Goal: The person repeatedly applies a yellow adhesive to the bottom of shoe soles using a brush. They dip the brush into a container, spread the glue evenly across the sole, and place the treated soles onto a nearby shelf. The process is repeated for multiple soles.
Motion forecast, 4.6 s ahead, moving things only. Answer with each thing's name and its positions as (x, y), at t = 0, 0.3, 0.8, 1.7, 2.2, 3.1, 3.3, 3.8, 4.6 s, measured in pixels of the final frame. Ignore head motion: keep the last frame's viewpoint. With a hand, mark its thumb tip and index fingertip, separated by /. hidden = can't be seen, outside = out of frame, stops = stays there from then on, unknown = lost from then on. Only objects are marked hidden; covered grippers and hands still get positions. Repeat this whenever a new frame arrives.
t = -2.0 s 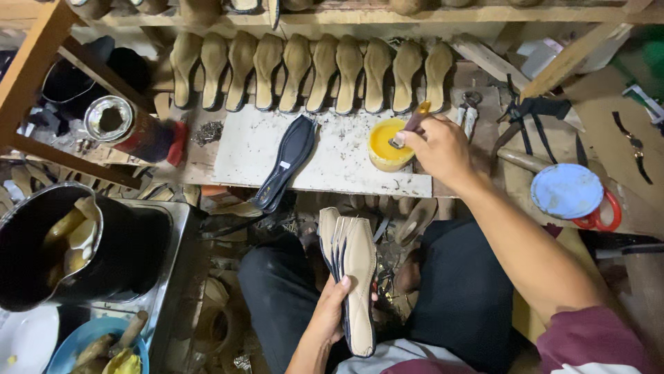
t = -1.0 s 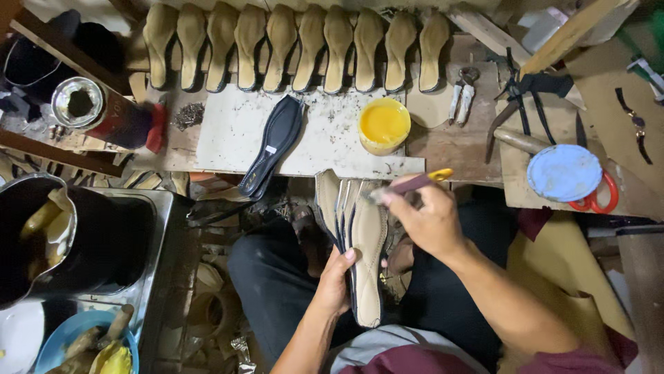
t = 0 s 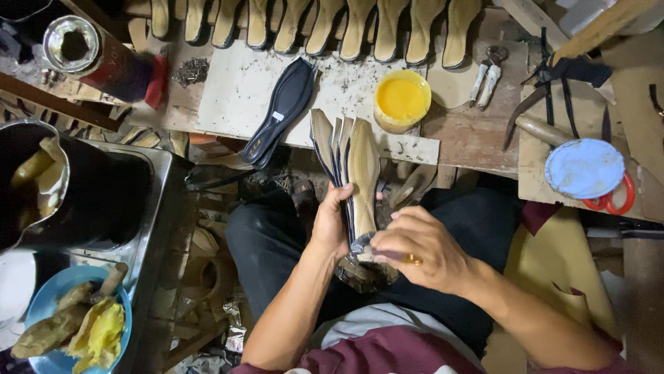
glue brush with maroon and yellow handle: (386, 253) (399, 262) (426, 82) (444, 86) (428, 154) (403, 197) (395, 221) (396, 250) (472, 161)
bunch of tan shoe soles: (349, 182) (338, 178) (335, 200) (332, 205) (341, 206) (347, 197) (344, 192) (338, 184) (357, 199)
single tan shoe sole with black edge: (362, 189) (351, 185) (348, 208) (345, 215) (353, 217) (362, 210) (360, 199) (354, 190) (380, 224)
left hand: (350, 188)/(360, 168) (338, 180)/(347, 162) (332, 205)/(339, 180) (326, 210)/(345, 200) (333, 213)/(355, 203) (344, 205)/(363, 193) (342, 194)/(361, 186) (337, 186)/(348, 173) (358, 223)/(376, 195)
right hand: (377, 260)/(378, 245) (403, 253)/(394, 240) (412, 98)/(421, 92) (431, 105)/(436, 100) (410, 165)/(409, 156) (390, 212)/(389, 202) (381, 234)/(381, 222) (384, 259)/(386, 248) (438, 162)/(444, 154)

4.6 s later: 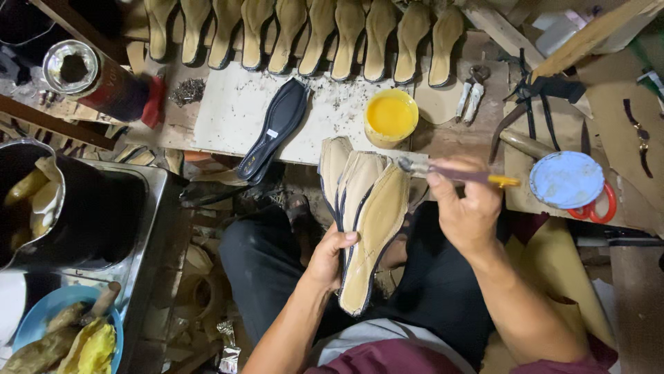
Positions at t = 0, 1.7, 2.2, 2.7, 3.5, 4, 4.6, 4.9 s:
glue brush with maroon and yellow handle: (459, 173) hidden hidden outside (417, 92) (397, 164) (386, 193) (377, 224)
bunch of tan shoe soles: (351, 213) (343, 220) (342, 220) (343, 225) (334, 239) (350, 232) (354, 219) (349, 207)
left hand: (352, 236)/(369, 208) (347, 232)/(355, 209) (349, 230)/(357, 206) (347, 231)/(351, 209) (326, 243)/(344, 220) (343, 238)/(359, 209) (337, 216)/(371, 210) (340, 213)/(355, 191)

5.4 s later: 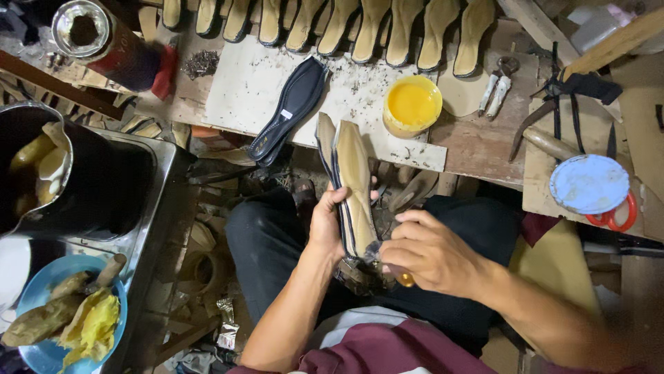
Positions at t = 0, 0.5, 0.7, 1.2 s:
glue brush with maroon and yellow handle: (390, 266) (437, 179) (453, 97) (447, 106)
bunch of tan shoe soles: (350, 187) (332, 187) (339, 194) (345, 208)
left hand: (344, 189)/(356, 167) (327, 192)/(335, 165) (332, 201)/(340, 173) (335, 214)/(350, 191)
right hand: (390, 268)/(384, 256) (418, 195)/(419, 188) (435, 112)/(440, 106) (432, 124)/(433, 118)

